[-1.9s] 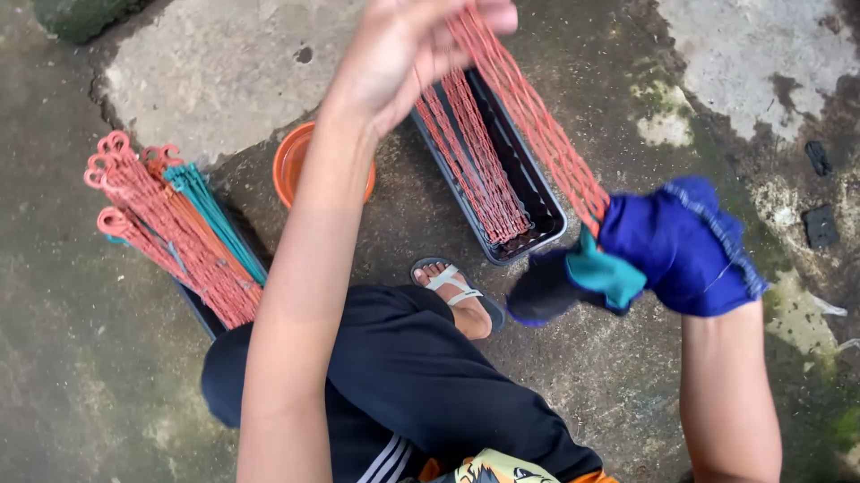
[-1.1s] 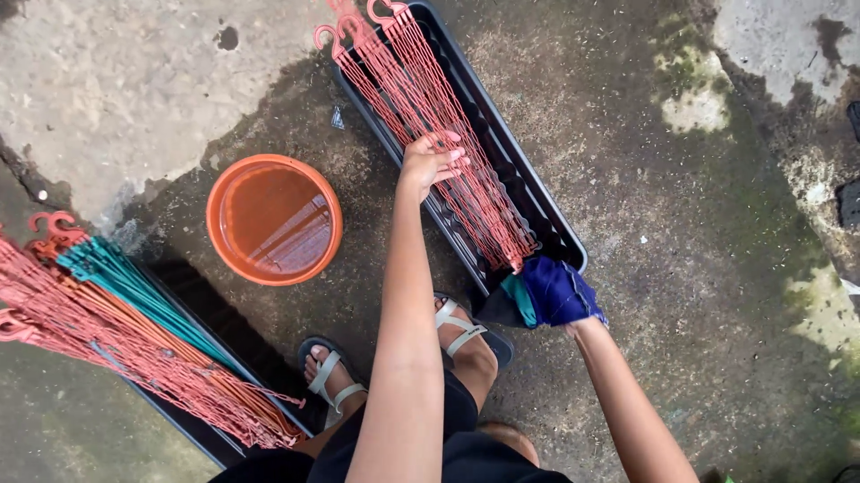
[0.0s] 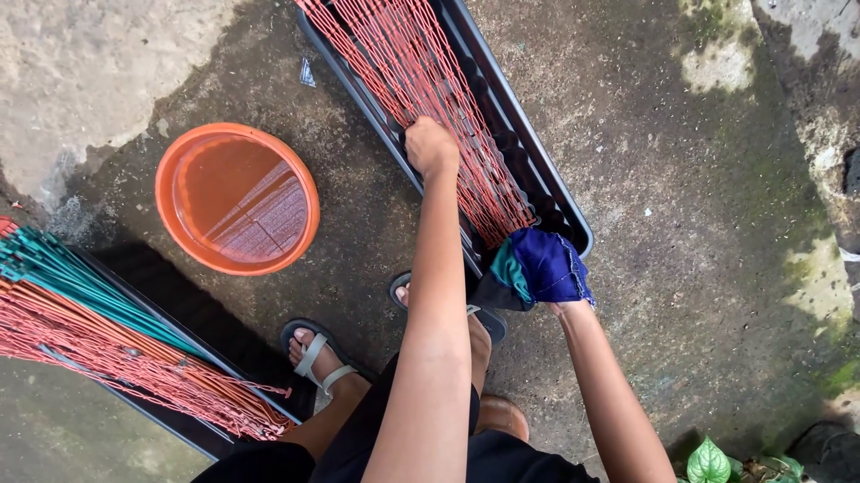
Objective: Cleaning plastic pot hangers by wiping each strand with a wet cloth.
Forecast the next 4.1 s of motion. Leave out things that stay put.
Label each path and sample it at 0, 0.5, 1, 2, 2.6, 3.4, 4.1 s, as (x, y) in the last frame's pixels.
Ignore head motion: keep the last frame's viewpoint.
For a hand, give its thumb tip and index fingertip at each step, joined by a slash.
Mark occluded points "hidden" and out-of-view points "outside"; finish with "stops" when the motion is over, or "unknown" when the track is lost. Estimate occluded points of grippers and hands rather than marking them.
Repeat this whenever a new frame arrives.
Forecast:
blue and teal cloth: (535, 270) (562, 325) (436, 225) (300, 333) (306, 239) (265, 271) (265, 271)
salmon plastic pot hanger: (430, 114) (408, 108) hidden hidden hidden hidden hidden
salmon plastic pot hanger: hidden hidden hidden hidden hidden outside (116, 353)
left hand: (441, 132)/(443, 137) (411, 106)/(412, 120) (76, 264)/(78, 277) (60, 290)/(49, 289) outside outside (217, 387)/(247, 373)
right hand: (507, 242)/(512, 241) (539, 302)/(541, 294) (546, 254)/(519, 218) (313, 307)/(287, 280) (308, 201)/(303, 175) (265, 158)/(252, 149) (152, 472)/(170, 470)

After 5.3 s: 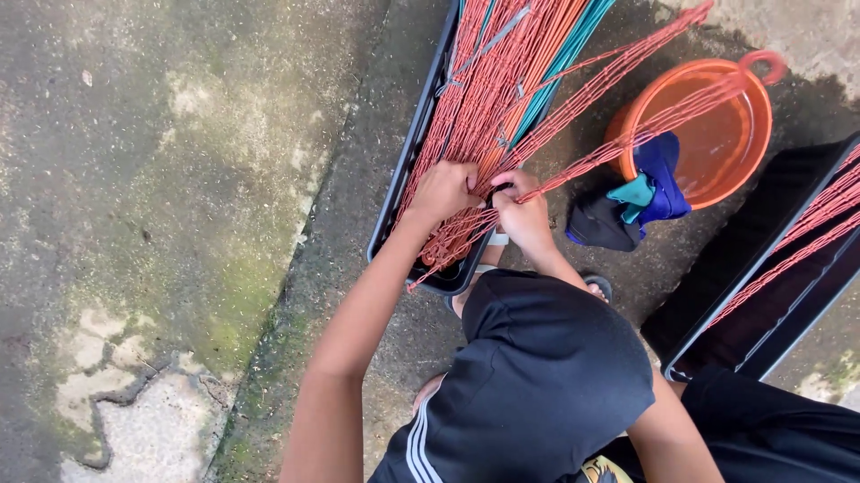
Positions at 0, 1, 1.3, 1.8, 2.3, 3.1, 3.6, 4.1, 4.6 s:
salmon plastic pot hanger: (598, 157) (566, 105) (541, 100) (498, 151) (491, 162) (620, 116) (758, 227) (806, 247) (730, 126)
salmon plastic pot hanger: (575, 105) hidden hidden (665, 40) stops
left hand: (478, 204)/(467, 190) (449, 185)/(448, 168) (449, 213)/(452, 202) (436, 224)/(449, 206) (439, 229)/(449, 218) (549, 97)/(544, 77) outside outside (826, 34)/(829, 37)
right hand: (500, 198)/(493, 182) (488, 136)/(473, 151) (458, 150)/(449, 166) (451, 178)/(443, 197) (457, 232)/(440, 242) (555, 147)/(536, 151) (766, 242)/(776, 190) (817, 248)/(788, 247) (623, 172)/(633, 158)

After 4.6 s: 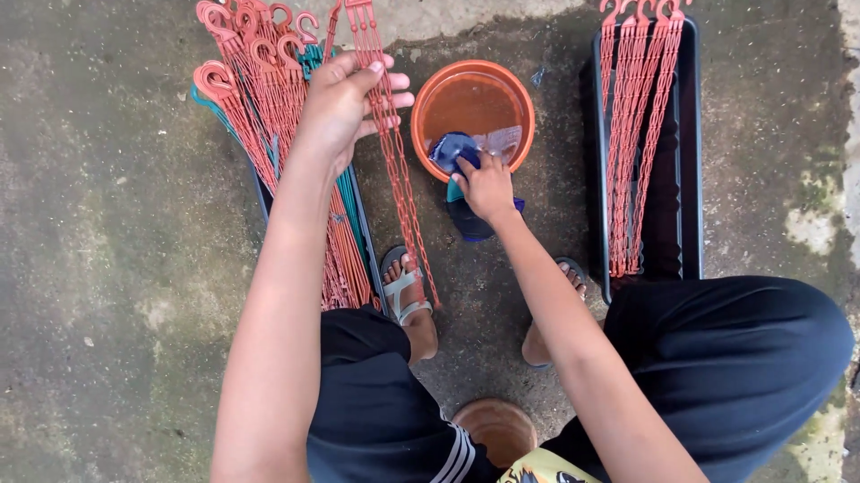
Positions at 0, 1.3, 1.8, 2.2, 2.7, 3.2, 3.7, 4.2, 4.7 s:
blue and teal cloth: (466, 181) (498, 177) (500, 184) (495, 187) (500, 179) (510, 175) (509, 178) (506, 185) (503, 189)
salmon plastic pot hanger: (391, 141) (466, 203) (469, 216) (467, 217) (478, 213) (487, 207) (485, 216) (482, 224) (478, 224)
left hand: (378, 67)/(393, 61) (509, 173)/(484, 169) (499, 159)/(479, 179) (495, 157)/(475, 175) (496, 162)/(489, 174) (495, 157)/(497, 172) (491, 144)/(484, 168) (488, 156)/(484, 177) (492, 163)/(484, 177)
right hand: (456, 174)/(460, 159) (495, 117)/(499, 120) (513, 88)/(505, 116) (506, 94)/(504, 120) (500, 131)/(506, 144) (505, 94)/(497, 110) (492, 90)/(502, 115) (492, 98)/(511, 126) (494, 97)/(504, 131)

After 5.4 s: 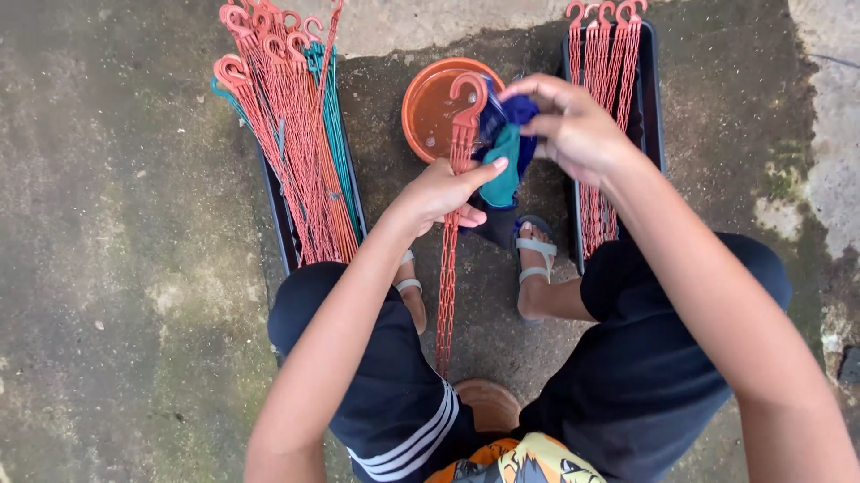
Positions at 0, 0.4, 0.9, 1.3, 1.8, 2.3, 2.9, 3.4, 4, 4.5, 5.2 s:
blue and teal cloth: (503, 164) (522, 130) (527, 123) (519, 158) (557, 99) (554, 89) (555, 87) (545, 112) (541, 102) (566, 67) (547, 99)
salmon plastic pot hanger: (453, 215) (460, 160) (460, 128) (454, 137) (485, 136) (544, 179) (544, 183) (504, 195) (513, 204) (524, 193) (536, 200)
left hand: (507, 159)/(496, 179) (515, 97)/(506, 89) (520, 107)/(502, 82) (517, 117)/(506, 83) (484, 91)/(499, 82) (561, 121)/(558, 117) (546, 139)/(546, 125) (506, 121)/(521, 89) (509, 120)/(520, 84) (534, 116)/(549, 127) (561, 140)/(578, 134)
right hand: (529, 132)/(501, 101) (550, 125)/(530, 75) (574, 99)/(558, 103) (523, 184)/(533, 179) (540, 111)/(549, 118) (564, 66)/(558, 88) (572, 73)/(566, 115) (545, 104)/(539, 152) (529, 100)/(531, 168) (580, 58)/(551, 90) (547, 101)/(559, 104)

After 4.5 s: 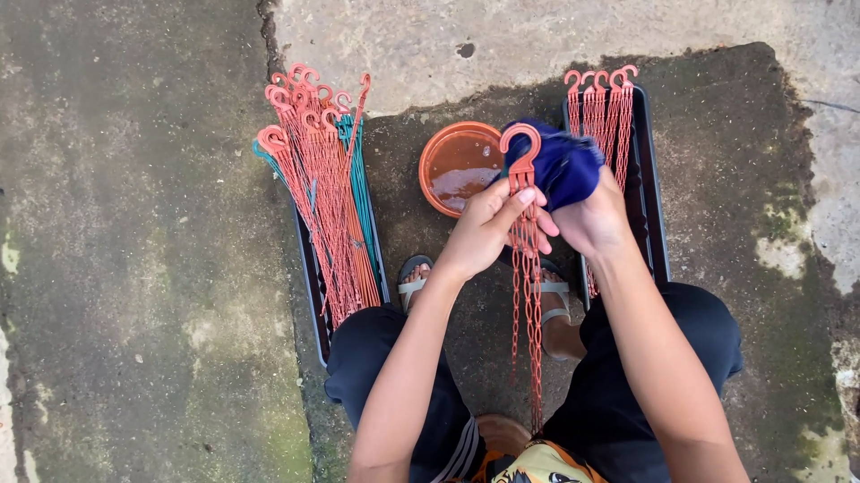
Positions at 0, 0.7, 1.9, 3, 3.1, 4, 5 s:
blue and teal cloth: (554, 165) (543, 176) (562, 176) (565, 157) (566, 156) (572, 165) (580, 165)
left hand: (532, 193)/(545, 201) (555, 213)/(570, 205) (507, 170)/(515, 156) (532, 191)/(544, 179) (532, 189)/(542, 176) (525, 183)/(534, 167) (543, 193)/(554, 190)
right hand: (564, 159)/(543, 182) (543, 177)/(554, 181) (573, 156)/(564, 187) (600, 221)/(585, 230) (597, 224)/(580, 232) (568, 147)/(534, 147) (561, 152)/(541, 165)

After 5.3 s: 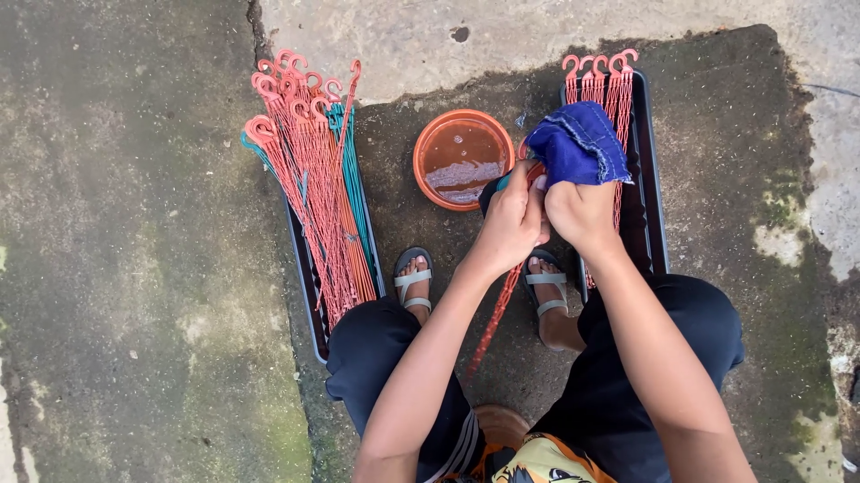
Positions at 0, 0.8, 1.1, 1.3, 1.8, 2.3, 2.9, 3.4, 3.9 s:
blue and teal cloth: (574, 149) (579, 143) (572, 149) (573, 148) (576, 152) (562, 151) (545, 169) (609, 107) (563, 155)
salmon plastic pot hanger: (517, 252) (517, 248) (512, 252) (513, 244) (511, 242) (515, 253) (516, 250) (513, 232) (504, 213)
left hand: (536, 181)/(548, 180) (534, 180)/(551, 182) (538, 182)/(550, 179) (545, 188)/(549, 180) (531, 171)/(539, 175) (534, 184)/(547, 188) (546, 196)/(557, 203) (524, 161)/(544, 167) (508, 158)/(524, 159)
right hand: (555, 145)/(532, 148) (557, 143)/(549, 134) (552, 145)/(548, 134) (551, 142)/(549, 132) (550, 138)/(554, 127) (538, 140)/(543, 144) (539, 149)/(556, 172) (548, 150)/(559, 172) (570, 202)/(575, 218)

